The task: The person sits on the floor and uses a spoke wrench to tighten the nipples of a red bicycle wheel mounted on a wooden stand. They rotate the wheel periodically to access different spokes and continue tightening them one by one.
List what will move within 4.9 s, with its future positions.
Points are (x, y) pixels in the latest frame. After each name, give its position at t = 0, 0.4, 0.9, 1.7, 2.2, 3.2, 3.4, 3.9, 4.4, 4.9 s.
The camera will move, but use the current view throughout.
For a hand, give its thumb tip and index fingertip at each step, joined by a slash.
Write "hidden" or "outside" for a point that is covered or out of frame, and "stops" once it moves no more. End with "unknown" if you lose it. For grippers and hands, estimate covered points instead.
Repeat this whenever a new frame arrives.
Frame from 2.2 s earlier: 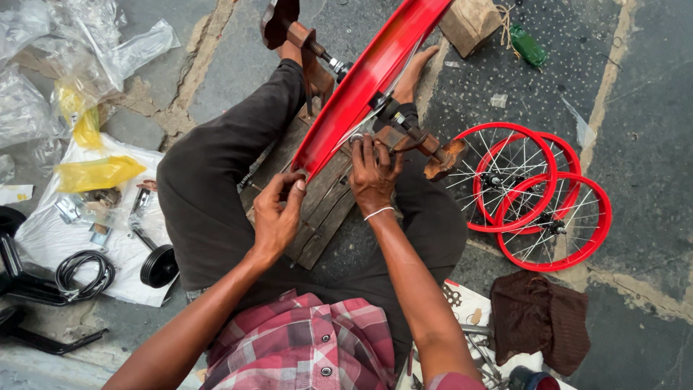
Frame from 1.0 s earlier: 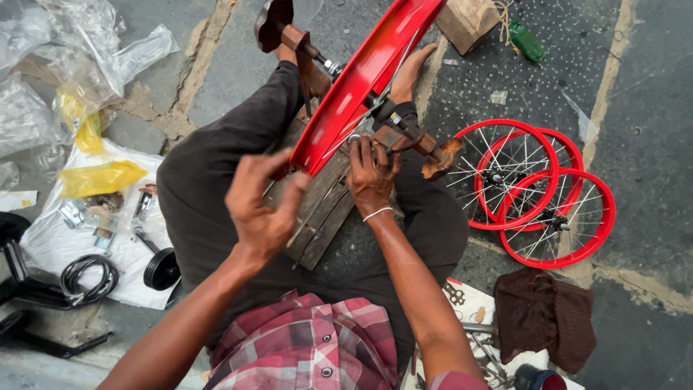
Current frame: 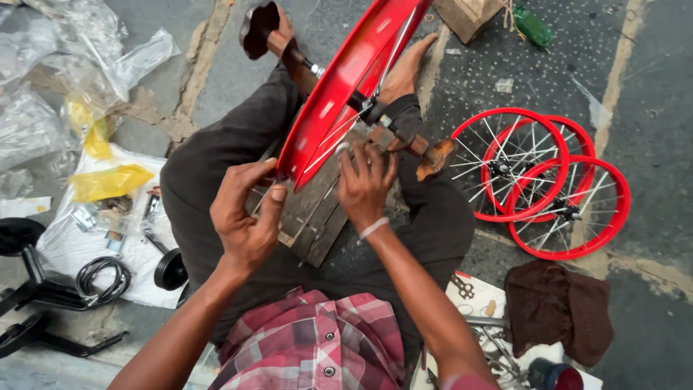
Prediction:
red spoked bicycle wheel: (349, 89) (363, 87) (355, 104) stops
wooden truing stand with rusty clamp knobs: (323, 182) (323, 182) (323, 182) (313, 171) (308, 186) (316, 184) (310, 186) (318, 178) (317, 191) (329, 203)
left hand: (287, 185)/(275, 167) (292, 150)/(286, 162) (239, 22)/(239, 11) (295, 23)/(276, 42) (292, 63)/(265, 82) (299, 40)/(279, 59) (292, 12)/(284, 36) (311, 5)/(294, 30) (306, 41)/(280, 62) (326, 81)/(294, 77)
right hand: (345, 165)/(345, 152) (345, 184)/(358, 166) (421, 181)/(413, 177) (429, 155)/(434, 150) (426, 163)/(425, 165) (431, 158)/(441, 151) (444, 150)/(432, 155) (443, 161)/(445, 153) (422, 177)/(430, 168) (425, 220)/(448, 196)

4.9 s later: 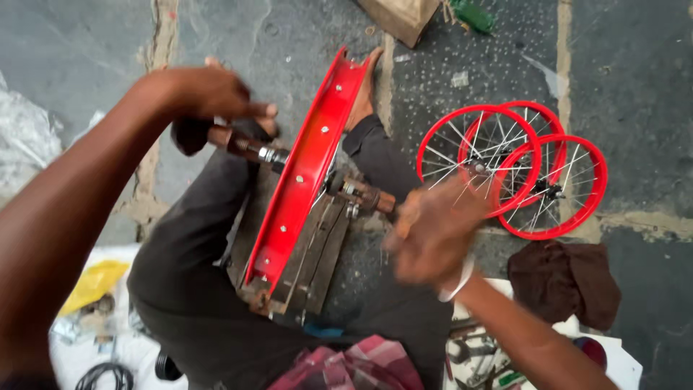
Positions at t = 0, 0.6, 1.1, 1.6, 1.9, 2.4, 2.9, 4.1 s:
red spoked bicycle wheel: (309, 168) (293, 121) (283, 88) (280, 84) (274, 85) (290, 58) (302, 74) outside
wooden truing stand with rusty clamp knobs: (303, 222) (295, 211) (283, 195) stops
left hand: (264, 102)/(230, 105) (311, 176)/(289, 115) (277, 113)/(255, 98) (261, 119)/(234, 142) (258, 147)/(242, 156) (276, 174)/(249, 186) (293, 185)/(255, 202) (369, 210)/(300, 217)
right hand: (396, 229)/(414, 199) (370, 195)/(408, 163) (335, 205)/(374, 179) (378, 136)/(445, 108) (367, 209)/(375, 201) (325, 112)/(333, 114) (328, 111)/(336, 112) (437, 22)/(444, 40)

